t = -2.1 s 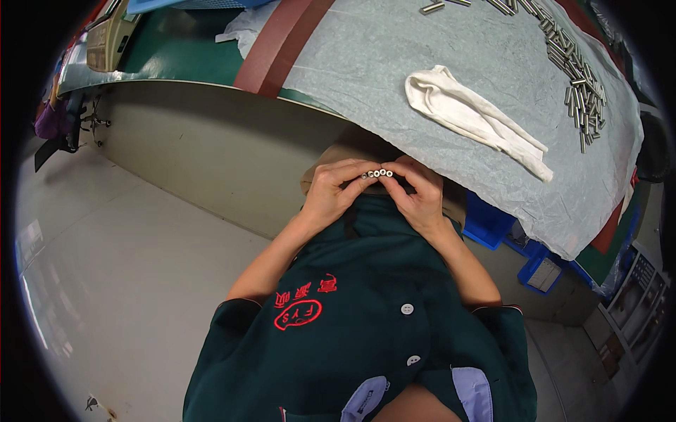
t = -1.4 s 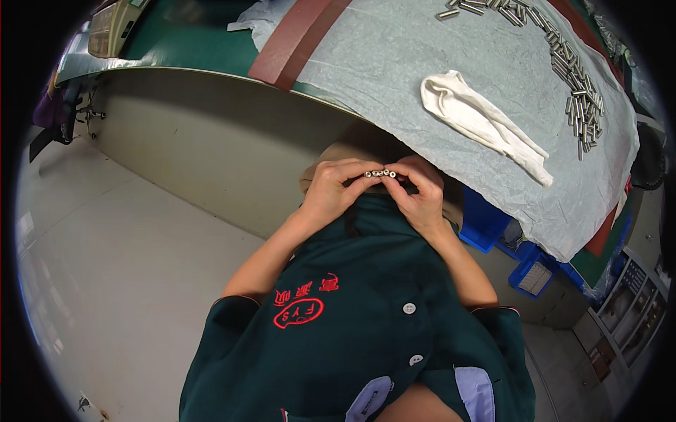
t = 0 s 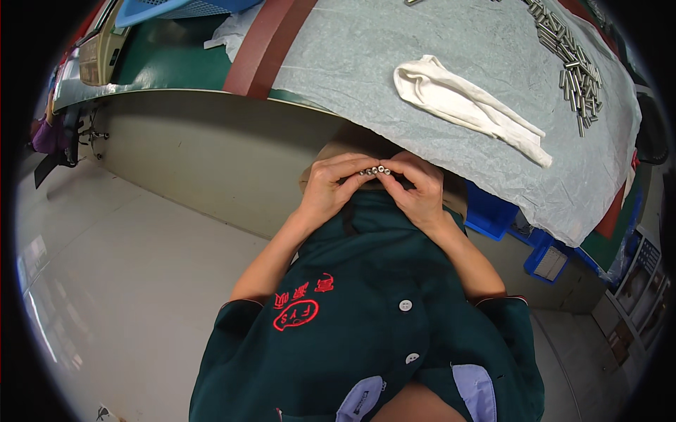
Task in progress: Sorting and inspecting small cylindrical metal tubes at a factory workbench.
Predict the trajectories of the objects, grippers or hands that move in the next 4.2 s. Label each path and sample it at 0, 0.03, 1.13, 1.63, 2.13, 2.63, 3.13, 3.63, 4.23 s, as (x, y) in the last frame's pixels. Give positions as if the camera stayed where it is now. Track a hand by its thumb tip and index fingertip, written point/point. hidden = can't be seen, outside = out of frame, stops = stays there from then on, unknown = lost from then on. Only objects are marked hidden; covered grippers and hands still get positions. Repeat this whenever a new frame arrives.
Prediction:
bunch of small metal tubes: (375, 170) (375, 170) (382, 170) (384, 169) (387, 176) (385, 181) (378, 175) (257, 158) outside
left hand: (367, 176)/(372, 162) (367, 176)/(372, 162) (375, 178)/(382, 164) (378, 177)/(384, 167) (382, 172)/(392, 178) (377, 167)/(394, 181) (367, 162)/(388, 173) (264, 154)/(289, 161) outside
right hand: (379, 173)/(381, 161) (379, 174)/(382, 162) (386, 174)/(388, 163) (385, 175)/(387, 163) (392, 172)/(390, 165) (390, 176)/(390, 169) (380, 173)/(386, 165) (348, 207)/(349, 194) (484, 222)/(491, 221)

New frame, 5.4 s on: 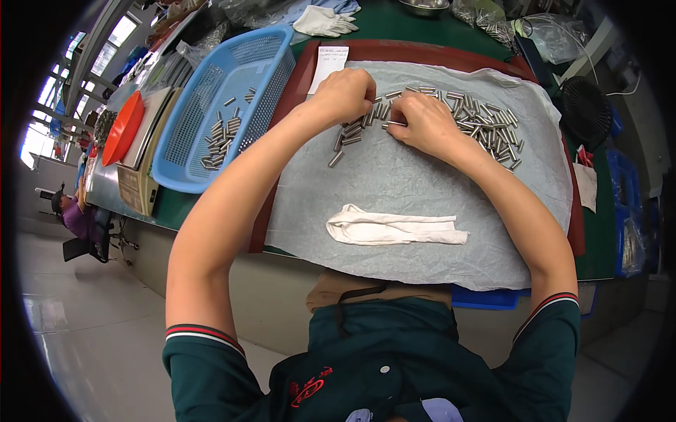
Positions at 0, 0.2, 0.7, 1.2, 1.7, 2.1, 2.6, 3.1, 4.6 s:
bunch of small metal tubes: hidden hidden (390, 112) (393, 110) (396, 109) (405, 108) (406, 101) (417, 157) (338, 284)
bunch of small metal tubes: (392, 124) (401, 131) (413, 132) (416, 135) (411, 144) (419, 145) (415, 134) (420, 224) (346, 285)
left hand: (360, 105)/(362, 103) (367, 102)/(378, 100) (378, 113)/(387, 107) (385, 115)/(379, 111) (388, 112)/(384, 107) (396, 110)/(394, 104) (396, 110)/(391, 106) (389, 173)/(399, 158) (336, 287)/(336, 279)
right hand: (391, 128)/(399, 122) (403, 135)/(408, 127) (414, 136)/(414, 127) (420, 140)/(418, 132) (416, 147)/(419, 144) (423, 147)/(424, 141) (420, 140)/(424, 139) (415, 234)/(411, 224) (344, 287)/(339, 279)

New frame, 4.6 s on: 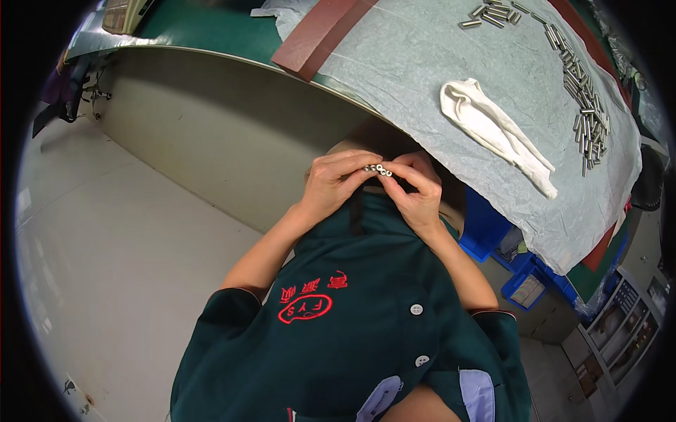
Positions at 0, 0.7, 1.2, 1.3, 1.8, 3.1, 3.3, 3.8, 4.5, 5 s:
bunch of small metal tubes: (373, 168) (374, 166) (374, 165) (374, 166) (375, 172) (381, 175) (379, 171) (388, 174) (388, 177) outside
bunch of small metal tubes: (386, 173) (387, 171) (388, 172) (388, 172) (387, 176) (393, 178) (397, 178) (399, 182) (398, 187) outside
left hand: (369, 171)/(374, 160) (370, 171)/(376, 160) (372, 171)/(375, 162) (372, 171)/(375, 162) (370, 175)/(376, 163) (374, 179)/(380, 165) (375, 178)/(381, 165) (389, 180)/(395, 175) (394, 179)/(402, 183) outside
right hand: (380, 175)/(381, 163) (379, 176)/(381, 165) (378, 176)/(381, 166) (378, 176)/(381, 166) (379, 178)/(381, 166) (382, 181)/(384, 172) (383, 182)/(386, 172) (397, 187)/(397, 179) (399, 184)/(402, 183) (426, 254)/(432, 251)

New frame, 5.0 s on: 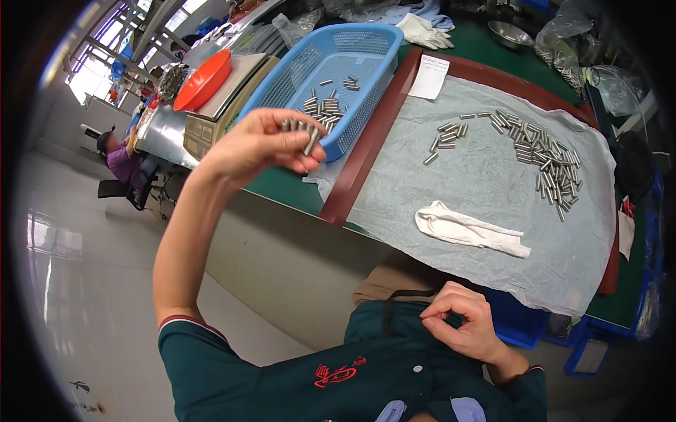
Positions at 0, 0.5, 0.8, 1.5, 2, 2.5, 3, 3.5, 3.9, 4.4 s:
bunch of small metal tubes: hidden hidden hidden (435, 122) (438, 128) (446, 124) (447, 122) (442, 135) (424, 127) (416, 146)
bunch of small metal tubes: hidden hidden hidden (456, 126) (456, 134) (476, 148) (473, 147) (470, 141) (453, 140) (426, 141)
left hand: (309, 137)/(321, 134) (314, 92)/(313, 86) (430, 107)/(425, 102) (429, 124)/(425, 117) (436, 130)/(429, 120) (436, 125)/(444, 120) (433, 125)/(435, 118) (432, 137)/(436, 130) (416, 129)/(415, 122) (410, 147)/(408, 141)
right hand: (421, 319)/(423, 315) (519, 255)/(524, 252) (477, 136)/(477, 133) (462, 130)/(464, 124) (466, 137)/(460, 130) (486, 147)/(484, 143) (481, 146)/(480, 143) (476, 146)/(478, 144) (459, 142)/(461, 139) (433, 132)/(432, 131)

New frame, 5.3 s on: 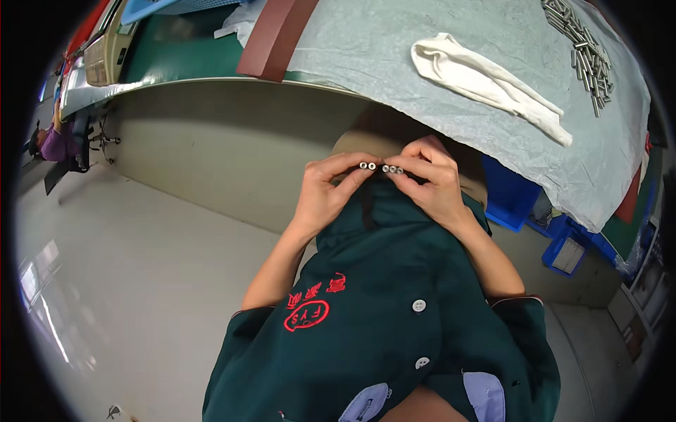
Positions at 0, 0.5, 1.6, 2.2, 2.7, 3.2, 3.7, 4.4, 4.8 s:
bunch of small metal tubes: (368, 166) (371, 168) (440, 128) (456, 113) (466, 103) (458, 115) (365, 167) (376, 171) (377, 169)
bunch of small metal tubes: (393, 169) (388, 166) (527, 102) hidden hidden (485, 221) (393, 172) stops
left hand: (362, 170)/(370, 160) (365, 172)/(371, 160) (427, 146)/(451, 131) (439, 104)/(452, 94) (433, 94)/(453, 88) (425, 105)/(450, 98) (361, 171)/(365, 163) (372, 173)/(375, 164) (372, 172)/(375, 163)
right hand: (389, 173)/(388, 164) (382, 172)/(376, 159) (549, 119)/(549, 108) (548, 129)/(546, 119) (508, 112)/(520, 102) (494, 230)/(489, 209) (386, 178)/(384, 166) stops

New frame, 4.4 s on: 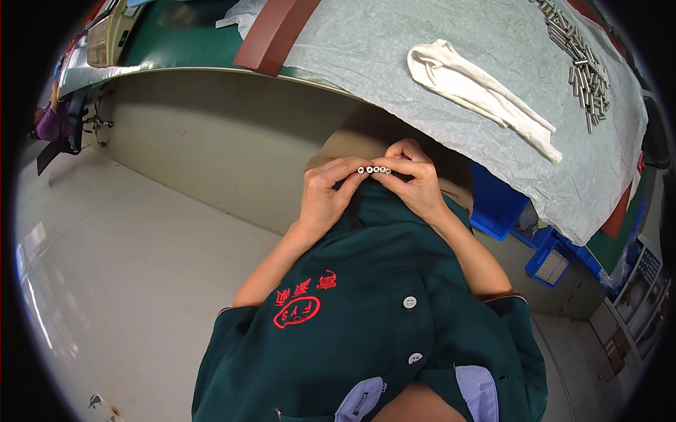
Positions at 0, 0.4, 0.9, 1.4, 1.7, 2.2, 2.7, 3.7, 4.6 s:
bunch of small metal tubes: (365, 170) (366, 168) (367, 168) (370, 165) (370, 168) (378, 166) (384, 173) hidden hidden
bunch of small metal tubes: (382, 170) (383, 168) (384, 169) (387, 167) (386, 168) (393, 165) (395, 170) outside hidden
left hand: (362, 172)/(365, 163) (362, 171)/(365, 162) (363, 171)/(369, 161) (366, 170)/(371, 160) (366, 172)/(372, 160) (376, 170)/(383, 159) (382, 167)/(392, 165) outside outside
right hand: (372, 178)/(369, 163) (372, 177)/(369, 164) (377, 174)/(374, 160) (377, 173)/(379, 159) (378, 173)/(380, 160) (388, 175)/(389, 174) (395, 171)/(396, 176) (477, 207)/(495, 197) outside

